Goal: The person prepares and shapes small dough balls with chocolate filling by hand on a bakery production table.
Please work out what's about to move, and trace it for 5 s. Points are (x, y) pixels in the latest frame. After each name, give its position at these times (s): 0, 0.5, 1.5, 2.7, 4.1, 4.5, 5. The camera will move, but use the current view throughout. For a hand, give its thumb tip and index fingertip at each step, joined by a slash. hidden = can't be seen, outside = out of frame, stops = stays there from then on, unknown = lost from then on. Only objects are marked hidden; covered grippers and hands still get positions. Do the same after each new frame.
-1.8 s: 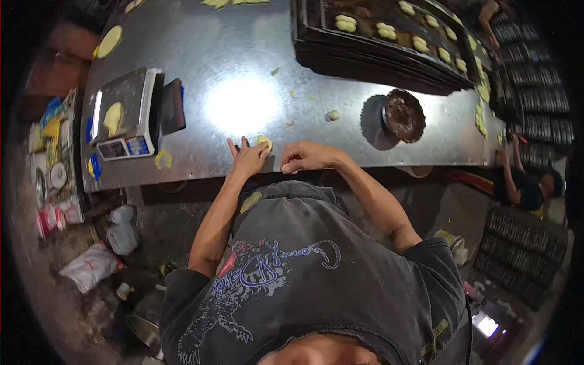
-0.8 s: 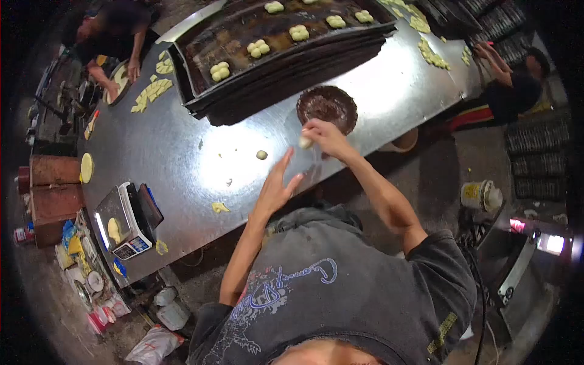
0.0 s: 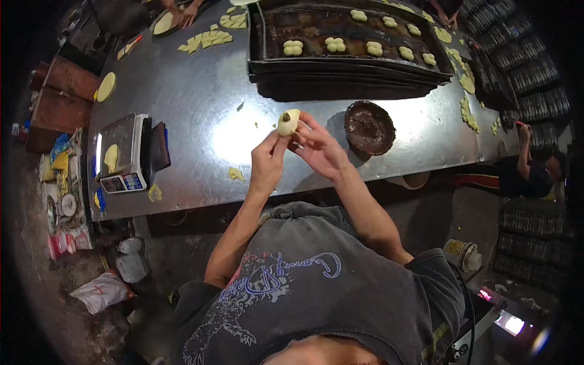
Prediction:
small filled dough ball: (288, 121) (261, 133) (300, 132) (290, 156) stops
small filled dough ball: (235, 173) (235, 173) (235, 173) (235, 173) (332, 161) (354, 141) (339, 128)
left hand: (289, 137)/(289, 129) (251, 144)/(250, 139) (290, 117)/(307, 125) (203, 180)/(213, 177) (359, 175)/(361, 137) (331, 130)/(339, 142) (331, 117)/(342, 123)
right hand: (305, 126)/(293, 115) (258, 129)/(254, 125) (300, 137)/(300, 124) (285, 161)/(284, 145) (348, 148)/(341, 149) (358, 140)/(358, 140) (358, 120)/(347, 119)

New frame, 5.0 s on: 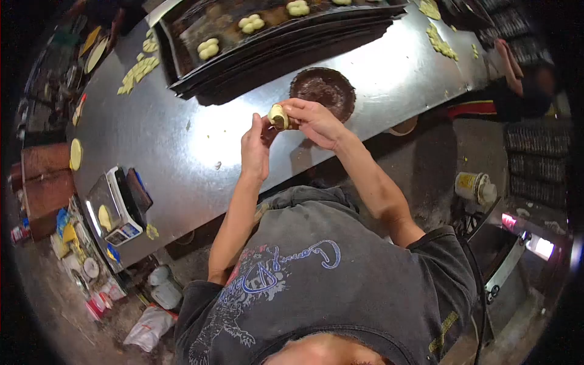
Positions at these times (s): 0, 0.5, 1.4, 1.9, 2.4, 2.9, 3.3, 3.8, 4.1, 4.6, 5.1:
small filled dough ball: (278, 117) (198, 151) (193, 161) (214, 153) (205, 176) (231, 158) (259, 152) stops
bunch of cut dough pieces: (147, 66) (147, 66) (147, 66) (147, 66) (147, 66) (147, 66) (147, 66) (147, 66) (147, 66) (148, 64) (146, 132)
left hand: (255, 115)/(275, 114) (165, 168)/(178, 153) (166, 162)/(182, 150) (205, 164)/(203, 135) (161, 198)/(215, 166) (187, 178)/(206, 166) (151, 199)/(161, 190) (138, 155)/(145, 150) (127, 132)/(131, 130) (131, 132)/(133, 128) (133, 141)/(137, 138)
right hand: (287, 106)/(276, 110) (195, 143)/(188, 145) (184, 189)/(182, 182) (210, 153)/(211, 143) (190, 184)/(196, 170) (223, 171)/(221, 158) (241, 158)/(256, 145) (158, 156)/(160, 156) (132, 95)/(134, 89) (136, 76)/(134, 65) (126, 130)/(136, 130)

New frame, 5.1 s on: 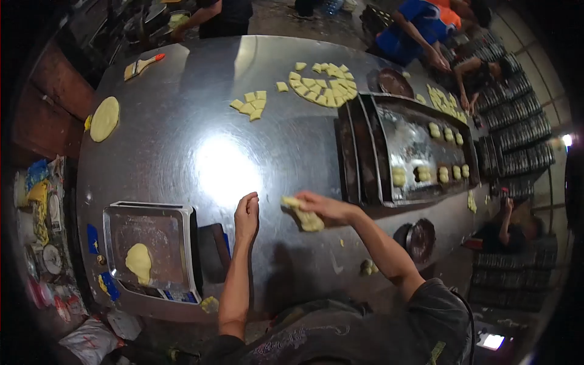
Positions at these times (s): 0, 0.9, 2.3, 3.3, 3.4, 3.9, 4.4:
bunch of cut dough pieces: (304, 214) (312, 278) (307, 277) stops
small filled dough ball: hidden (330, 294) (417, 251) (415, 306) (407, 310) (387, 321) (418, 301)
left hand: (254, 200)/(255, 195) (327, 300)/(331, 290) (411, 263)/(403, 258) (420, 311)/(415, 300) (411, 316)/(407, 307) (386, 313)/(382, 304) (421, 302)/(421, 288)
right hand: (299, 205)/(291, 203) (328, 295)/(333, 288) (417, 251)/(417, 247) (421, 304)/(413, 304) (415, 304)/(409, 304) (389, 331)/(394, 328) (424, 298)/(423, 292)

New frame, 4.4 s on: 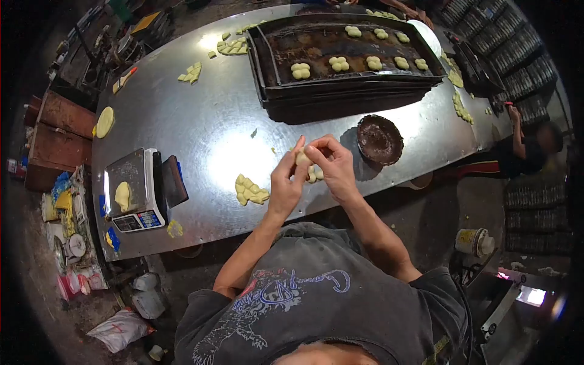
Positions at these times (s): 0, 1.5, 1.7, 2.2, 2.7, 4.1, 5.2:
small filled dough ball: (303, 159) (320, 175) (324, 154) hidden hidden hidden hidden
cluster of four dough balls: hidden hidden hidden (318, 172) (317, 176) (320, 175) (298, 14)
left hand: (306, 159)/(305, 143) (305, 170)/(313, 172) (289, 189)/(283, 183) (313, 183)/(313, 164) (315, 182)/(310, 166) (317, 182)/(318, 168) (249, 236)/(245, 233)
right hand: (307, 151)/(308, 147) (324, 179)/(317, 168) (321, 161)/(319, 151) (320, 179)/(316, 162) (323, 184)/(313, 166) (327, 180)/(322, 165) (288, 16)/(299, 3)

